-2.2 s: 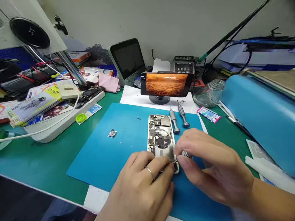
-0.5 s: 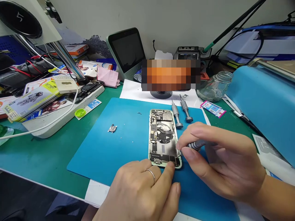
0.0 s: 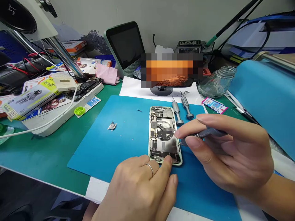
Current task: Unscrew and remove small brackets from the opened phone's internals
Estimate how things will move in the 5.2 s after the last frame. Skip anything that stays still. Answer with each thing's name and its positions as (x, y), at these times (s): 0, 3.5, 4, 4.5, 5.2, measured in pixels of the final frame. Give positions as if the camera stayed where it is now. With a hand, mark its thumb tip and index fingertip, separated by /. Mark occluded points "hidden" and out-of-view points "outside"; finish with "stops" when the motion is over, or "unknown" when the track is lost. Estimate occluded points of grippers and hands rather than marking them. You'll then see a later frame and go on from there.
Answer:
gray precision screwdriver: (203, 134) hidden hidden hidden (206, 187)
right hand: (188, 138)/(194, 115) (189, 173)/(191, 189) unknown

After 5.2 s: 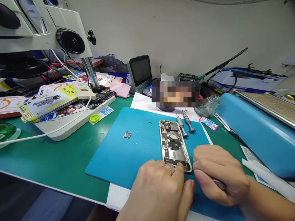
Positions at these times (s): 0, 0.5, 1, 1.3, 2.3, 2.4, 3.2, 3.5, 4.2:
gray precision screwdriver: (218, 183) (214, 155) (204, 157) (185, 121) (231, 103) hidden hidden hidden hidden
left hand: (185, 177)/(185, 180) (187, 176)/(185, 179) (187, 177)/(186, 177) (188, 178)/(188, 175) (188, 178)/(187, 169) (189, 179)/(187, 169) (143, 146)/(145, 149) (129, 136)/(127, 135) (128, 137)/(130, 132)
right hand: (197, 167)/(199, 181) (207, 156)/(203, 141) (189, 142)/(183, 143) (181, 115)/(174, 114) (208, 92)/(198, 92) unknown

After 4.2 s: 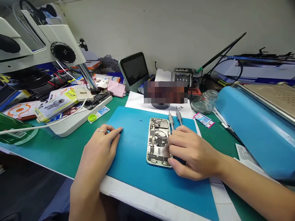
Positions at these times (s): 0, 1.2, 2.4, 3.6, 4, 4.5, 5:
small metal bracket: hidden (157, 146) (146, 141) (152, 137) (152, 139) (149, 144) (149, 149)
left hand: (118, 133)/(122, 129) (151, 148)/(160, 142) (143, 146)/(149, 137) (140, 140)/(145, 138) (138, 145)/(145, 143) (143, 150)/(150, 148) (144, 153)/(150, 157)
right hand: (169, 156)/(177, 161) (161, 157)/(160, 148) (153, 149)/(146, 145) (154, 139)/(149, 137) (153, 142)/(149, 139) (153, 145)/(149, 142) (153, 149)/(147, 147)

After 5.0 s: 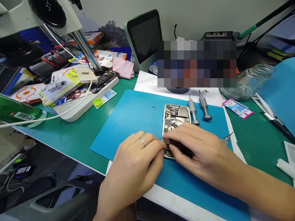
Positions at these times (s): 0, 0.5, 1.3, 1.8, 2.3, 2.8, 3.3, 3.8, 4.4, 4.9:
left hand: (161, 147)/(167, 151) (158, 150)/(164, 155) (161, 151)/(164, 155) (161, 150)/(163, 157) (162, 150)/(169, 149) (162, 150)/(167, 151) (161, 150)/(168, 150) (162, 150)/(159, 161) (163, 150)/(167, 145) (165, 151)/(167, 149)
right hand: (172, 143)/(164, 139) (171, 144)/(167, 144) (170, 143)/(165, 140) (172, 142)/(168, 144) (172, 141)/(166, 144) (173, 142)/(166, 142) (173, 142)/(165, 141) (171, 143)/(165, 143) (171, 141)/(165, 138) (172, 141)/(166, 141)

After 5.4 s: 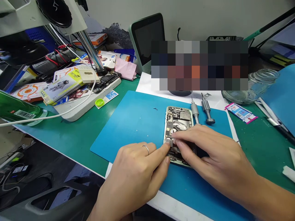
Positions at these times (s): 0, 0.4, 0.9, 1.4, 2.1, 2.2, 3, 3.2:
left hand: (166, 156)/(171, 147) (165, 152)/(171, 140) (167, 153)/(171, 139) (163, 151)/(172, 139) (159, 151)/(172, 140) (158, 151)/(172, 140) (160, 154)/(172, 149) (160, 155)/(173, 149)

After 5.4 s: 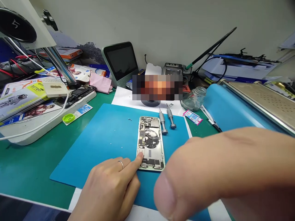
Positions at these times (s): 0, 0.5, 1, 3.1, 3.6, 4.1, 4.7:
gray precision screwdriver: (162, 121) (162, 121) (162, 121) (168, 123) hidden hidden (107, 125)

